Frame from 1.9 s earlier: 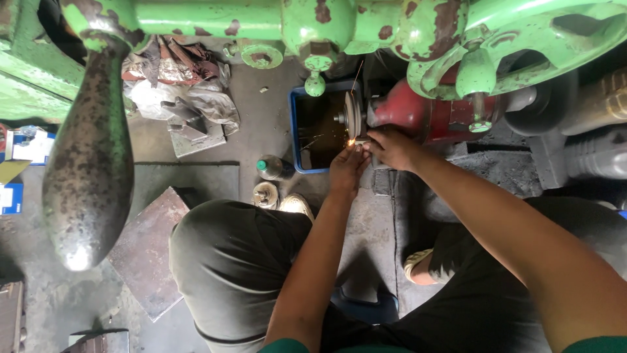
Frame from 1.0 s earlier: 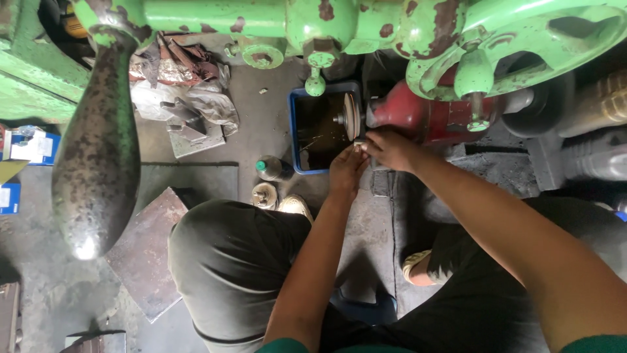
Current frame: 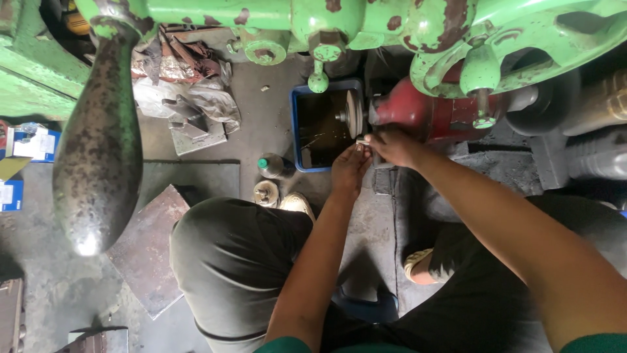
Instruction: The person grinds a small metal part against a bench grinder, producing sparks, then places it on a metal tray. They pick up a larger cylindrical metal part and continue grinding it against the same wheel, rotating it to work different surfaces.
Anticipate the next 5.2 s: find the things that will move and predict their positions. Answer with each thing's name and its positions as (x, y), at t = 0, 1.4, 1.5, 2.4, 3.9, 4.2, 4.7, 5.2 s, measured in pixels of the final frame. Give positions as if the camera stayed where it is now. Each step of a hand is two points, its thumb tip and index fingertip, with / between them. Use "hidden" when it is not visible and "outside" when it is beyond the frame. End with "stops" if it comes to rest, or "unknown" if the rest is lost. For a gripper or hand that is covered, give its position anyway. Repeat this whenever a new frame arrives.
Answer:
right hand: (367, 138)/(375, 150) (367, 135)/(369, 146) (366, 132)/(369, 143) (366, 132)/(365, 144) (366, 147)/(366, 138) (365, 144)/(364, 146) (365, 137)/(365, 150) (364, 142)/(366, 136)

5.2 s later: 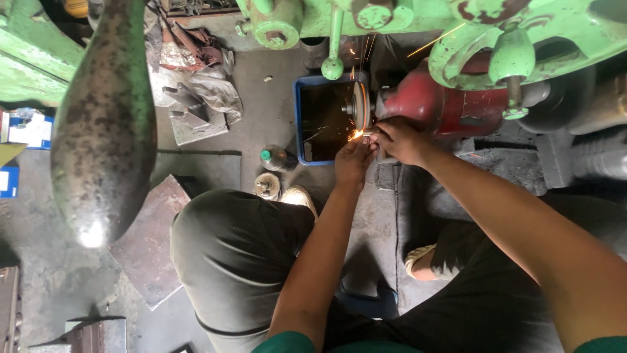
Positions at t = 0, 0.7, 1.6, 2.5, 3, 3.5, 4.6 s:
right hand: (372, 135)/(374, 129) (373, 131)/(380, 152) (375, 131)/(381, 146) (375, 132)/(377, 139) stops

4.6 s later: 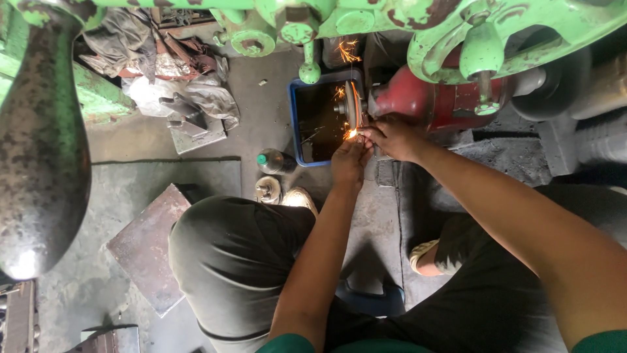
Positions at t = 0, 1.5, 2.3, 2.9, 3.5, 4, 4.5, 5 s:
right hand: (365, 131)/(367, 135) (365, 121)/(371, 139) (367, 122)/(370, 137) (373, 136)/(374, 120) (371, 129)/(366, 132) (372, 118)/(376, 138) (371, 132)/(372, 132) (373, 119)/(376, 136)

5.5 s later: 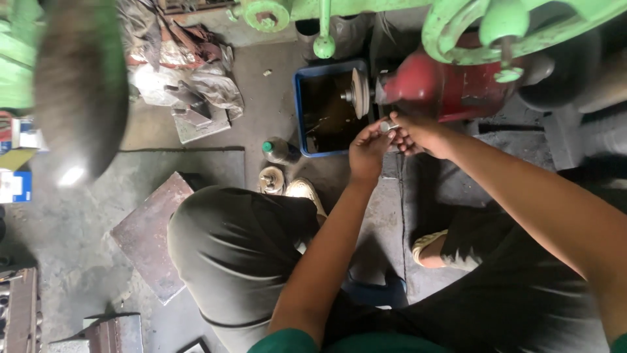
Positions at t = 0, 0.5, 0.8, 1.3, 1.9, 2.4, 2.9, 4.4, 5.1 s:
small steel cylindrical pin: (388, 126) (495, 69) (550, 85) hidden outside hidden hidden hidden hidden
crankshaft half (round metal disc with shaft): (271, 179) (271, 179) (271, 179) hidden hidden hidden (222, 204) (580, 231) outside
left hand: (391, 135)/(389, 121) (482, 92)/(491, 48) (532, 115)/(563, 65) unknown
right hand: (393, 114)/(398, 138) (495, 81)/(491, 64) (540, 114)/(560, 53) (594, 85)/(590, 49) outside outside (197, 183)/(196, 171) (537, 266)/(572, 196) outside

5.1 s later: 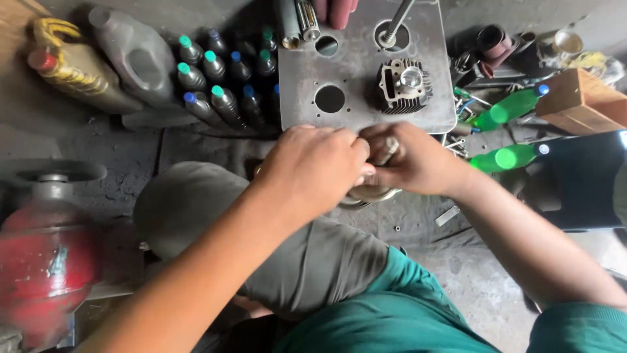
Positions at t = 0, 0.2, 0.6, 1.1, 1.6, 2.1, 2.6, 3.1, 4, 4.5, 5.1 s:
crankshaft half (round metal disc with shaft): (377, 176) (372, 170) (364, 160) (359, 166) (359, 159) (374, 159) (369, 165) (364, 161) (366, 142) (321, 107) (142, 130)
left hand: (367, 170)/(348, 166) (349, 128)/(339, 125) (324, 77)/(316, 75) (323, 96)/(309, 87) (321, 99)/(306, 88) (308, 100)/(294, 93) (303, 96)/(288, 92) (340, 101)/(325, 91) (340, 112)/(333, 97) outside outside
right hand: (359, 192)/(355, 166) (364, 167)/(361, 162) (359, 156)/(359, 154) (364, 149)/(363, 143) (357, 136)/(357, 126) (389, 155)/(389, 148) (381, 159)/(387, 165) (377, 158)/(385, 163) (381, 143)/(383, 145) (342, 90)/(342, 90) (116, 115)/(121, 111)

